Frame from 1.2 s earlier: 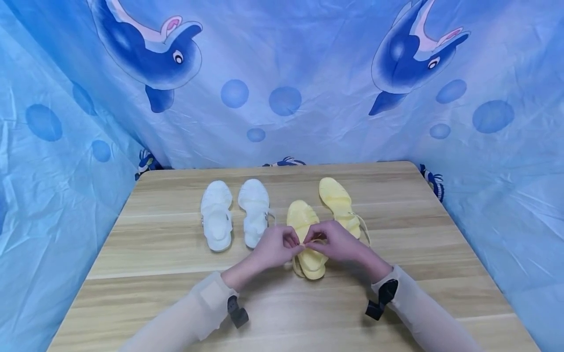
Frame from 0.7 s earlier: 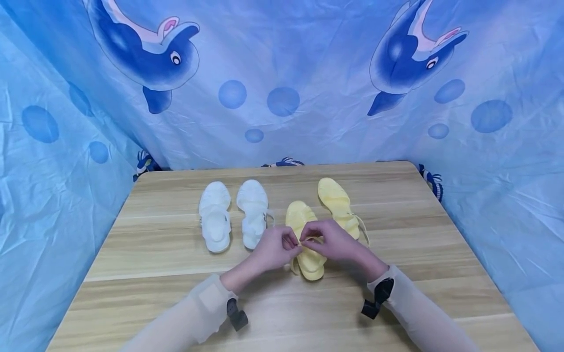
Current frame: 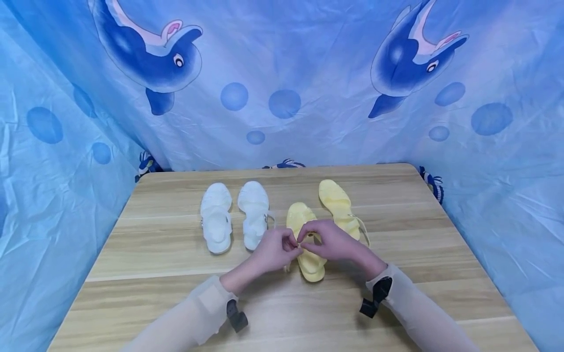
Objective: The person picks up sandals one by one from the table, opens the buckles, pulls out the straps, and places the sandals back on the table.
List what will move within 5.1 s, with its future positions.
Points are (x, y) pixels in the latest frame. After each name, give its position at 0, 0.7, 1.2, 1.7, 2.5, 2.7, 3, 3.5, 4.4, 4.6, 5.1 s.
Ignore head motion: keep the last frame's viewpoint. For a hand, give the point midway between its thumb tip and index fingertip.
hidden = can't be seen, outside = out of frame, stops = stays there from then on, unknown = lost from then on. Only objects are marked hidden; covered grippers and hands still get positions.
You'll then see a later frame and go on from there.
left hand: (295, 252) (295, 252) (293, 253) (293, 254) (294, 253) (294, 254) (294, 253) (295, 253) (295, 254) (293, 254) (293, 217)

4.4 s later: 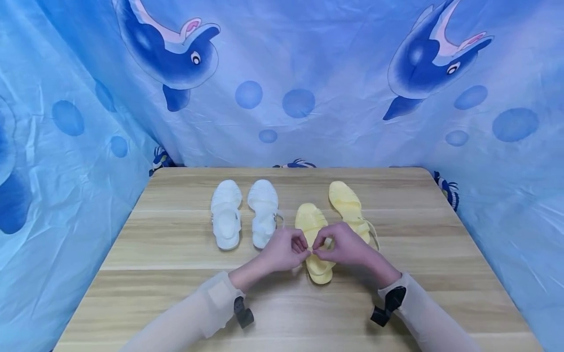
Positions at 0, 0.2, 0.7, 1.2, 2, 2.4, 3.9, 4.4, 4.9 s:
yellow sandal: (315, 242) (314, 242) (315, 243) (313, 242) (300, 207) stops
yellow sandal: (350, 212) (350, 212) (350, 212) (350, 212) (350, 212) (350, 212) (342, 244) (341, 251) (339, 250)
left hand: (304, 255) (301, 254) (303, 218) (307, 207) (299, 179) (307, 181) (326, 221) (349, 245) (345, 261)
right hand: (310, 254) (313, 254) (310, 245) (308, 268) (293, 228) (299, 229) (339, 266) (354, 264) (353, 265)

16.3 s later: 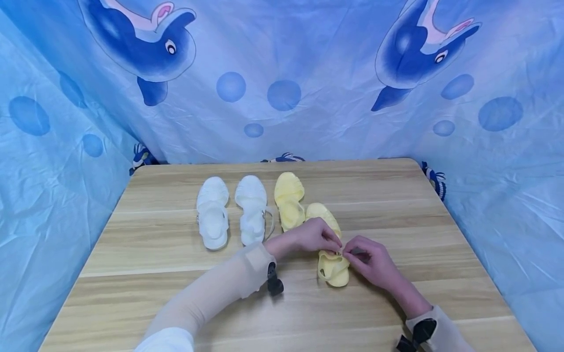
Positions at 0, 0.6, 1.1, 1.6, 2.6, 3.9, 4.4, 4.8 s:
left hand: (336, 252) (337, 251) (337, 252) (339, 252) (338, 256) (335, 251) (346, 245) (341, 248)
right hand: (341, 258) (341, 258) (341, 259) (340, 259) (340, 262) (339, 261) (357, 254) (353, 247)

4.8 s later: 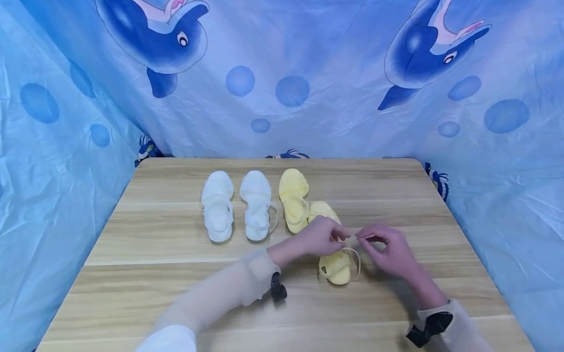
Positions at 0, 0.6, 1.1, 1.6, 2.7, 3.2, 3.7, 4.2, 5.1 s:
left hand: (345, 244) (332, 253) (333, 250) (334, 252) (334, 251) (331, 250) (335, 249) (333, 248) (337, 246)
right hand: (357, 243) (334, 253) (339, 252) stops

